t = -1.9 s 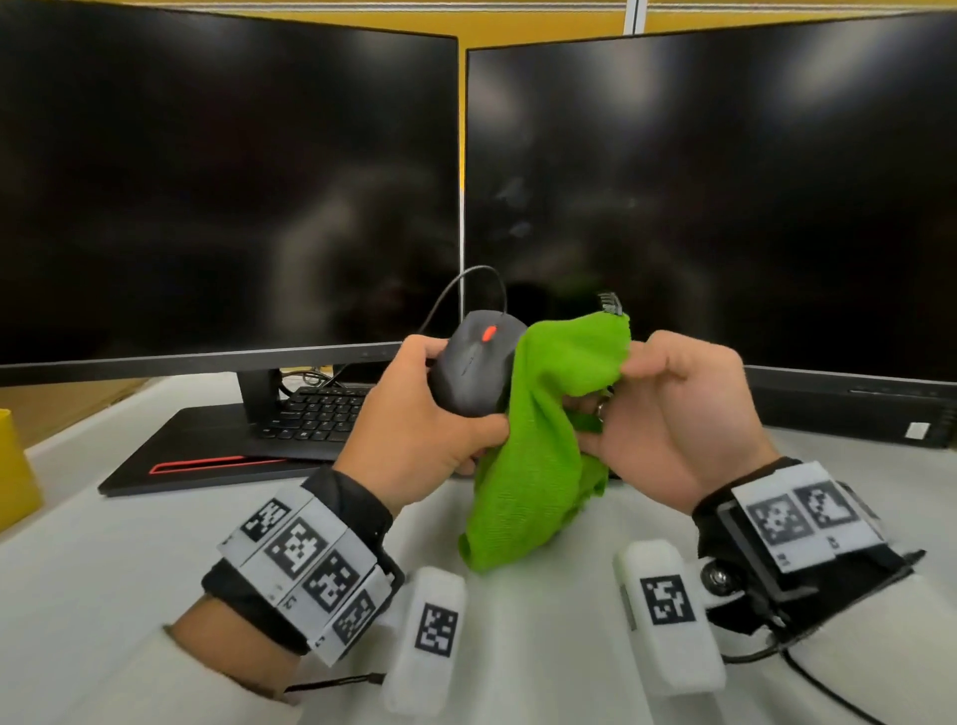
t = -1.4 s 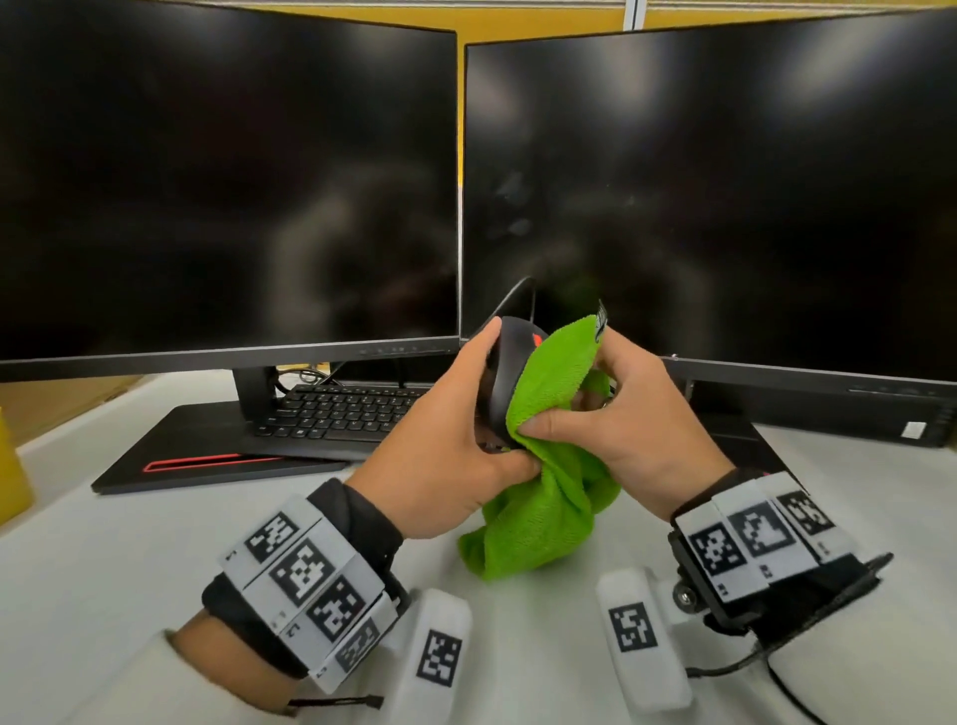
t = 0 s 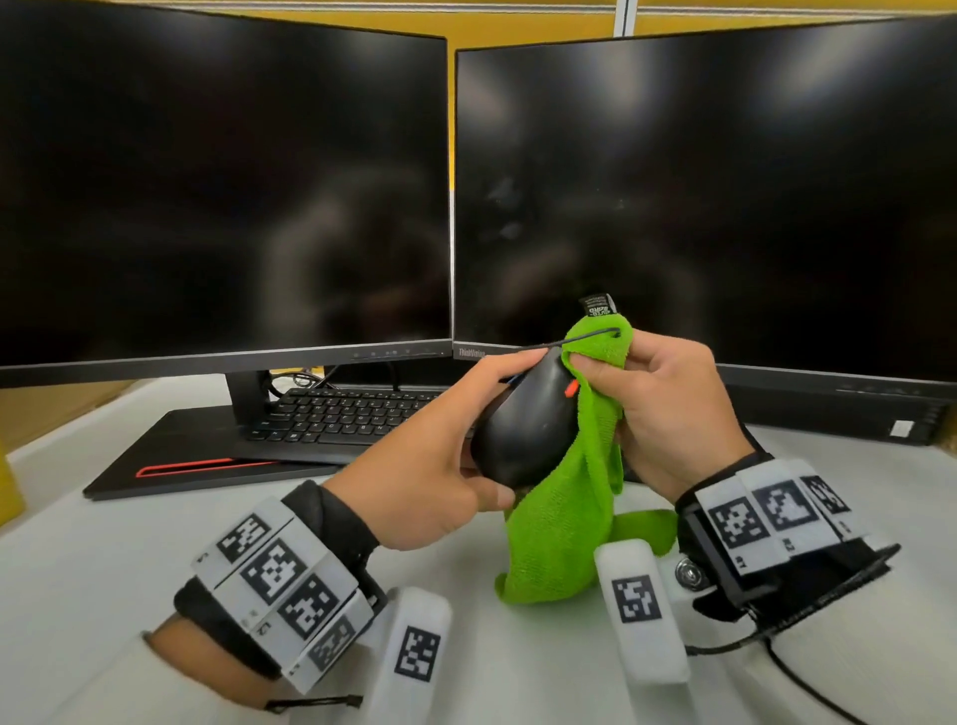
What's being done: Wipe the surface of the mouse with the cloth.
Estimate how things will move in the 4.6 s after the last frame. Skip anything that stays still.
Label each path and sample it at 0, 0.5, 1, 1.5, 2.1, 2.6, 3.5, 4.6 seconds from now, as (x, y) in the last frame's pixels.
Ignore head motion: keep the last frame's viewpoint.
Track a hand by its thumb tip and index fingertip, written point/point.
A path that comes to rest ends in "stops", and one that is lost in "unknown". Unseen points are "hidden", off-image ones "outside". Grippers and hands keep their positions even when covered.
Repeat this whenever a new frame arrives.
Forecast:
black wired mouse: (528, 422) (525, 430) (525, 431) (522, 432) (505, 391) (500, 391) (491, 411) (507, 406)
green microfiber cloth: (576, 486) (581, 487) (581, 484) (574, 486) (567, 465) (566, 456) (551, 490) (548, 496)
left hand: (513, 499)/(548, 358) (503, 503)/(556, 360) (499, 498)/(564, 361) (562, 494)/(557, 353) (534, 458)/(533, 367) (526, 379)/(514, 328) (482, 347)/(520, 339) (503, 360)/(523, 331)
right hand: (570, 358)/(564, 344) (567, 368)/(559, 349) (561, 370)/(556, 347) (540, 362)/(540, 375) (563, 328)/(544, 357) (570, 337)/(533, 345) (522, 387)/(520, 357) (531, 380)/(508, 366)

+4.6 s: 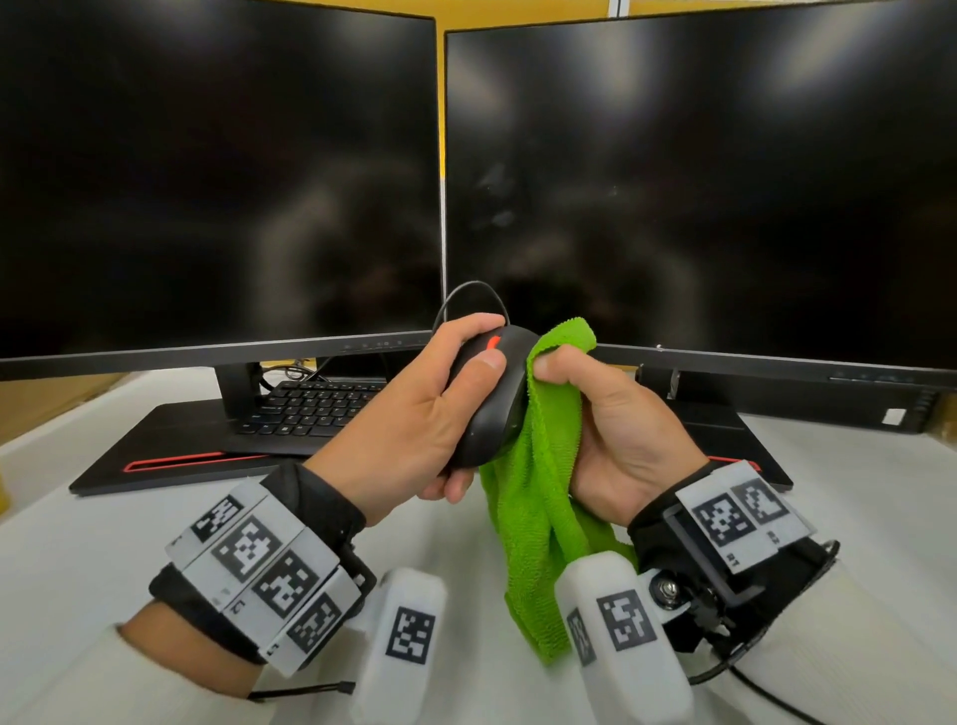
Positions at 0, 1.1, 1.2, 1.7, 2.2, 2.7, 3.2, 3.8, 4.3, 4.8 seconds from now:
black wired mouse: (496, 396) (495, 397) (493, 397) (498, 400) (488, 394) (489, 401) (490, 400) (486, 378) (480, 378) (485, 389)
green microfiber cloth: (538, 486) (527, 496) (524, 495) (531, 497) (544, 483) (543, 496) (541, 497) (537, 499) (535, 503) (533, 505)
left hand: (492, 349)/(513, 321) (483, 340)/(510, 317) (481, 341)/(507, 318) (486, 346)/(519, 319) (477, 332)/(525, 318) (479, 340)/(520, 322) (482, 339)/(517, 318) (535, 427)/(524, 328) (515, 444)/(500, 353) (511, 454)/(500, 367)
right hand: (521, 369)/(498, 357) (518, 363)/(502, 359) (510, 367)/(501, 364) (527, 372)/(512, 360) (539, 344)/(508, 353) (512, 376)/(493, 365) (507, 378)/(487, 368) (508, 377)/(491, 373) (505, 382)/(490, 379) (529, 366)/(506, 368)

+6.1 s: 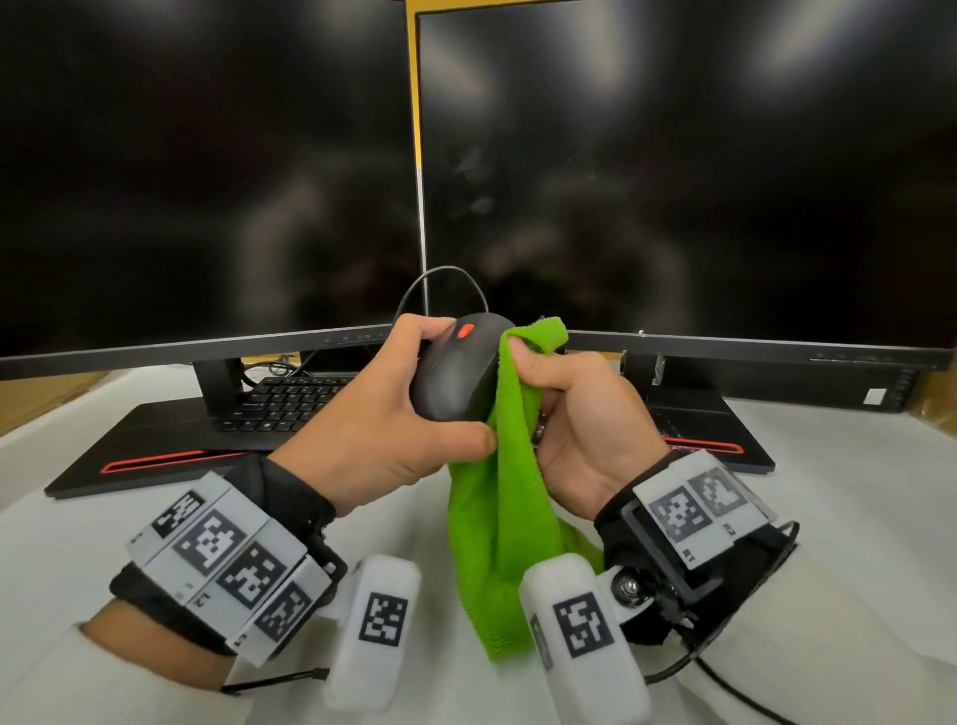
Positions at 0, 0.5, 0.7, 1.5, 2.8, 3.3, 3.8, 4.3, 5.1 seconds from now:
black wired mouse: (459, 369) (452, 353) (447, 352) (451, 360) (449, 420) (461, 400) (477, 438) (505, 490) (429, 387)
green microfiber cloth: (505, 493) (538, 440) (528, 441) (497, 474) (498, 471) (499, 465) (515, 468) (585, 426) (593, 410)
left hand: (488, 435)/(475, 341) (480, 430)/(493, 322) (476, 420)/(490, 322) (435, 333)/(502, 358) (455, 319)/(511, 341) (457, 333)/(513, 348) (496, 365)/(511, 404) (543, 433)/(524, 471) (424, 292)/(484, 352)
right hand: (493, 353)/(475, 354) (564, 343)/(548, 349) (532, 331)/(491, 331) (487, 362)/(481, 352) (465, 366)/(483, 330) (490, 340)/(484, 330) (523, 333)/(505, 335) (586, 317)/(568, 314) (643, 297)/(625, 327)

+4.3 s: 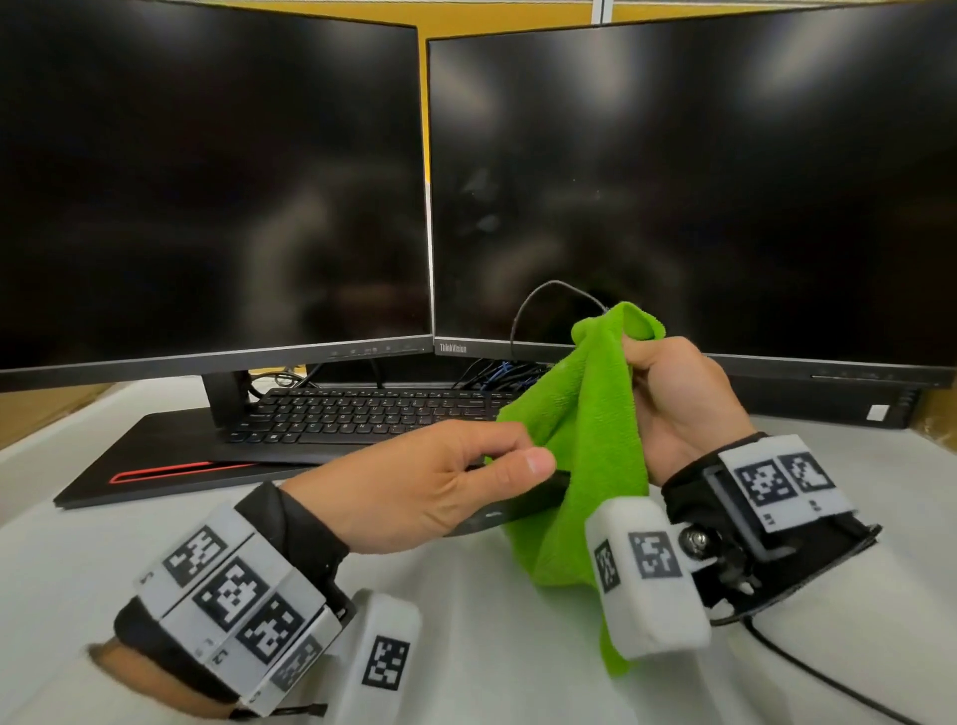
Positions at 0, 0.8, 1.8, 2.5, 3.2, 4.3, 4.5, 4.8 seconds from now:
black wired mouse: (511, 505) (437, 402) (455, 413) (460, 402) (462, 401) (444, 387) stops
green microfiber cloth: (589, 441) (597, 425) (514, 502) (520, 491) (522, 492) (504, 505) (501, 506) (496, 507)
left hand: (549, 450)/(529, 486) (433, 309)/(491, 368) (451, 336)/(510, 364) (439, 327)/(516, 353) (442, 328)/(519, 358) (405, 313)/(486, 345) (406, 310)/(477, 343) (402, 314)/(459, 341)
right hand: (591, 333)/(573, 330) (647, 314)/(629, 345) (473, 407)/(487, 361) (476, 413)/(470, 353) (473, 415)/(466, 352) (474, 415)/(474, 392) (461, 411)/(463, 392) (468, 408)/(473, 426)

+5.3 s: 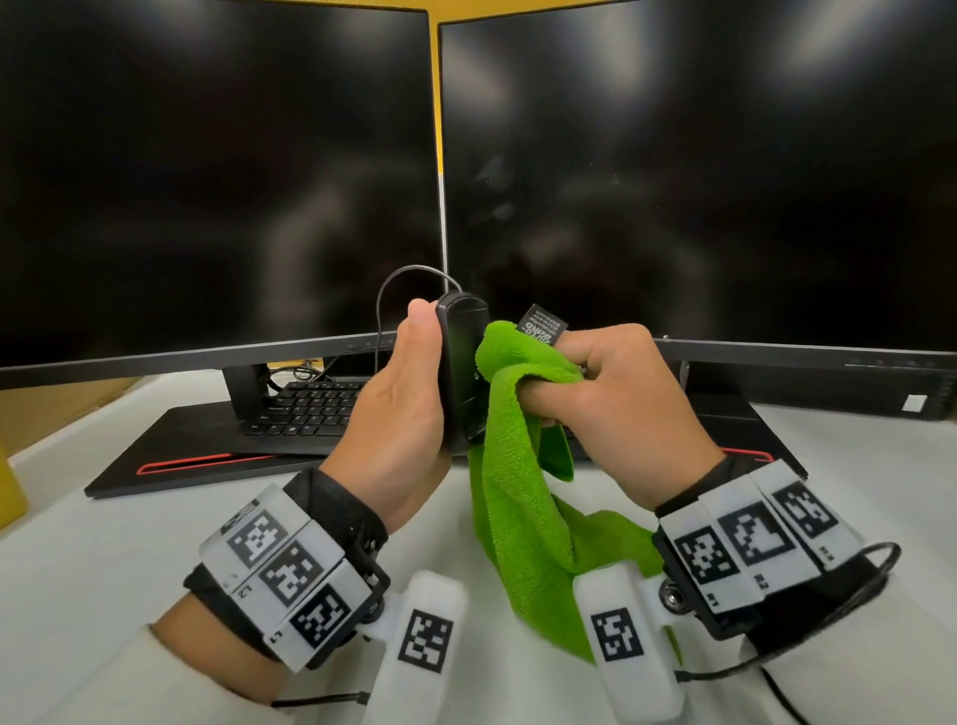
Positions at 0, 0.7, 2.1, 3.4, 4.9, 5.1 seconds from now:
black wired mouse: (462, 371) (454, 361) (459, 352) stops
left hand: (422, 306)/(495, 331) (429, 289)/(473, 311) (392, 290)/(497, 316) (380, 290)/(484, 313) (374, 283)/(475, 302) (379, 284)/(483, 307)
right hand: (506, 385)/(522, 410) (497, 400)/(499, 427) (500, 405)/(495, 370) (514, 426)/(498, 393) (507, 410)/(490, 387) (507, 411)/(493, 391)

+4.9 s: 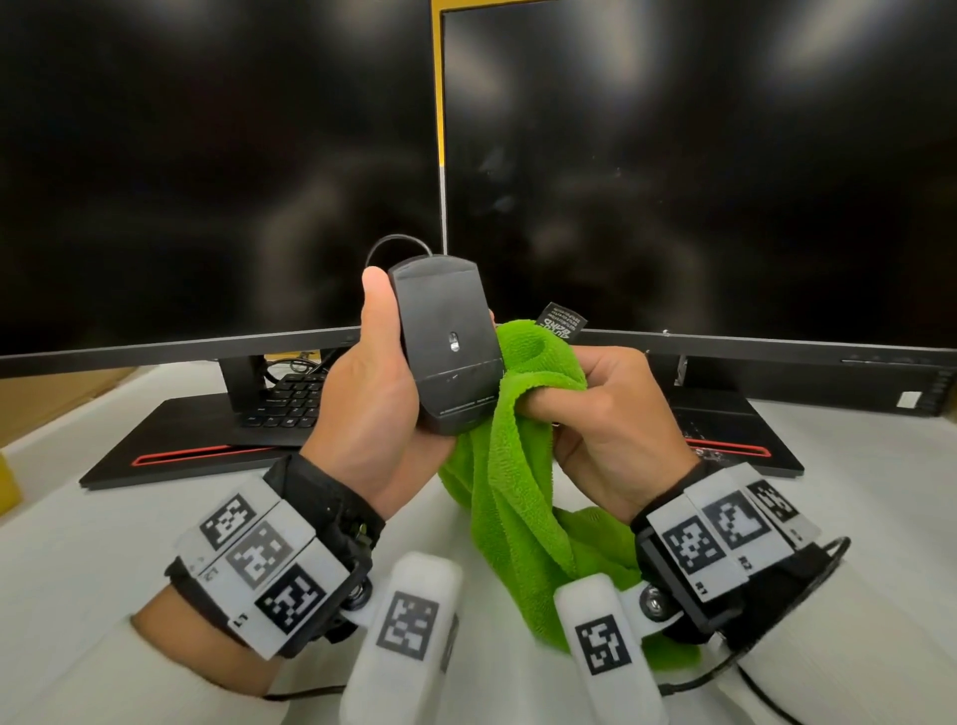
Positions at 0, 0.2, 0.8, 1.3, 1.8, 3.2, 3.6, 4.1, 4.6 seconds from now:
black wired mouse: (449, 342) (452, 343) (458, 352) (442, 345) (447, 341) (483, 329) (486, 337) (490, 343) (487, 336)
green microfiber cloth: (517, 481) (517, 481) (519, 491) (523, 471) (511, 487) (521, 496) (533, 497) (544, 487) (535, 486)
left hand: (373, 272)/(474, 293) (378, 273)/(482, 298) (392, 281)/(500, 315) (374, 278)/(469, 298) (379, 277)/(482, 305) (466, 320)/(505, 285) stops
right hand: (506, 401)/(489, 378) (506, 402)/(492, 383) (503, 399)/(503, 401) (520, 371)/(502, 373) (490, 391)/(477, 358) (484, 412)/(481, 389) (505, 388)/(522, 409) (526, 360)/(550, 395) (510, 384)/(524, 403)

